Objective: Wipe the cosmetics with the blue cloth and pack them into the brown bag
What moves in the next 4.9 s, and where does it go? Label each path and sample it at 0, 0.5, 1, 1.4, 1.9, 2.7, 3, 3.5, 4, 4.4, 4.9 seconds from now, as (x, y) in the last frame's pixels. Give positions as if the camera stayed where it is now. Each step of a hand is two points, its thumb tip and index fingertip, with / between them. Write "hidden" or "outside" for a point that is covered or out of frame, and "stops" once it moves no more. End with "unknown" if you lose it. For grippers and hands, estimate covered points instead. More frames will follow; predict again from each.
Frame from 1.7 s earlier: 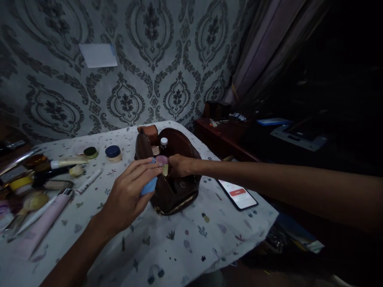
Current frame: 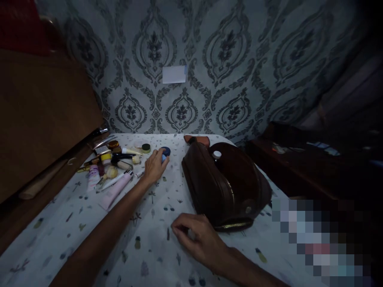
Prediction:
blue cloth: (163, 158) (163, 153) (163, 154) (160, 159) (161, 162) (164, 164) (161, 164) (155, 182) (157, 194) (164, 190) (159, 187)
beige jar with navy lid: (166, 152) (166, 152) (165, 153) (165, 158) (167, 160) (169, 160) (167, 161) (167, 180) (172, 191) (172, 195) (169, 195)
left hand: (167, 158)/(166, 151) (168, 153)/(166, 147) (168, 156)/(163, 149) (165, 164)/(165, 154) (170, 165)/(165, 155) (173, 164)/(166, 153) (171, 165)/(164, 153) (166, 184)/(161, 170) (164, 200)/(161, 188) (166, 196)/(170, 179) (163, 187)/(163, 185)
right hand: (176, 229)/(175, 238) (155, 208)/(161, 218) (156, 207)/(162, 217) (157, 206)/(162, 215) (161, 210)/(163, 213) (165, 204)/(168, 207) (167, 202)/(170, 205) (171, 199)/(175, 180) (168, 200)/(174, 183) (168, 201)/(169, 187) (166, 203)/(169, 186)

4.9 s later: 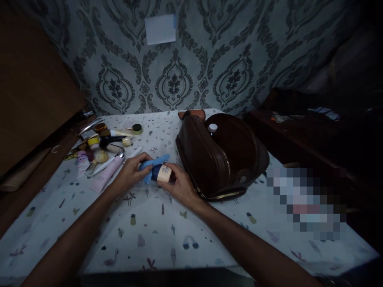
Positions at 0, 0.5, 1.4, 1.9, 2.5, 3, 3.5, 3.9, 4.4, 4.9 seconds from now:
blue cloth: (151, 167) (142, 172) (160, 176) (152, 175) (148, 172) (153, 167) (155, 174) (155, 172) (153, 174) (156, 176)
beige jar with navy lid: (162, 173) (162, 173) (167, 175) (159, 180) (161, 174) (165, 171) (163, 180) (163, 179) (163, 176) (167, 181)
left hand: (154, 166)/(155, 164) (145, 158)/(143, 163) (161, 173)/(166, 168) (158, 161)/(156, 172) (154, 159)/(150, 171) (153, 165)/(159, 161) (162, 177)/(164, 166) (161, 169)/(163, 169) (157, 162)/(160, 169) (162, 185)/(163, 166)
right hand: (160, 182)/(162, 165) (160, 181)/(162, 165) (159, 181)/(160, 171) (157, 187)/(156, 170) (159, 178)/(161, 167) (167, 166)/(162, 169) (163, 172)/(162, 180) (159, 181)/(160, 176) (158, 184)/(162, 167) (166, 165)/(162, 182)

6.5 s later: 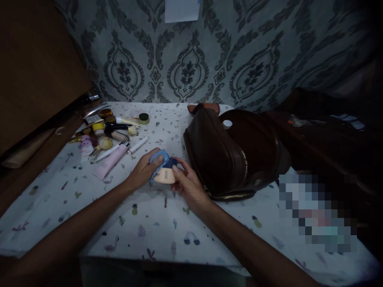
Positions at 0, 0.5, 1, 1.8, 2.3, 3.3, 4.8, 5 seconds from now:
blue cloth: (158, 160) (160, 158) (160, 158) (169, 161) (158, 167) hidden hidden (239, 219)
beige jar with navy lid: (167, 171) (171, 165) (171, 164) (172, 168) (168, 168) (282, 125) hidden hidden
left hand: (164, 154)/(161, 164) (160, 150)/(167, 159) (170, 169)/(171, 156) (166, 160)/(175, 154) (166, 152)/(164, 166) unknown
right hand: (173, 165)/(171, 159) (173, 164)/(172, 160) (175, 162)/(175, 154) (173, 165)/(178, 161) (168, 179)/(165, 162) (267, 145)/(295, 102) unknown

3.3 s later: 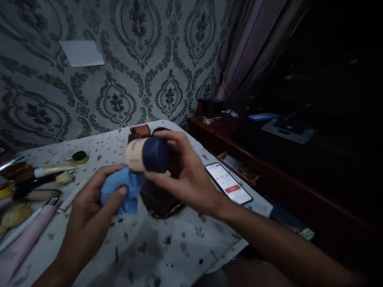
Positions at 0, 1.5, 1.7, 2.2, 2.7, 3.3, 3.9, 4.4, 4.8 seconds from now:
blue cloth: hidden hidden (179, 230) hidden hidden (164, 215) (166, 215) (167, 216) (163, 214)
beige jar with navy lid: (147, 155) hidden hidden hidden hidden (176, 179) stops

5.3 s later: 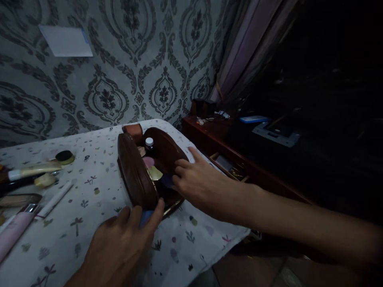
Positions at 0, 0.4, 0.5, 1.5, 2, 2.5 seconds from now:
blue cloth: (147, 216) (145, 217) (144, 219) (136, 237) (134, 234) (42, 183)
left hand: (131, 226)/(161, 201) (133, 226)/(165, 203) (135, 227)/(163, 206) (134, 240)/(141, 226) (134, 239)/(139, 223) (43, 186)/(46, 176)
right hand: (182, 187)/(180, 190) (177, 194)/(176, 194) (173, 194)/(175, 196) (165, 186)/(154, 189) unknown

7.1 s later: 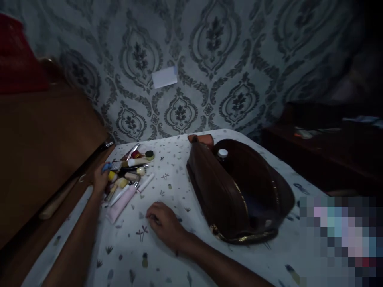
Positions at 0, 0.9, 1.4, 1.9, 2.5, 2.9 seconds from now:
blue cloth: (106, 167) (134, 161) (132, 167) (128, 175) (141, 192) (138, 191)
pale yellow tube with white cap: (135, 162) (135, 162) (138, 165) (145, 170) (166, 194) (167, 195)
left hand: (108, 167)/(109, 163) (137, 162)/(137, 158) (134, 168)/(135, 162) (134, 178)/(135, 170) (146, 188)/(147, 185) (143, 187)/(142, 183)
right hand: (152, 220)/(147, 222) (151, 220)/(145, 222) (151, 218)/(144, 221) (152, 216)/(148, 212) (161, 200)/(167, 185) (157, 197)/(168, 180)

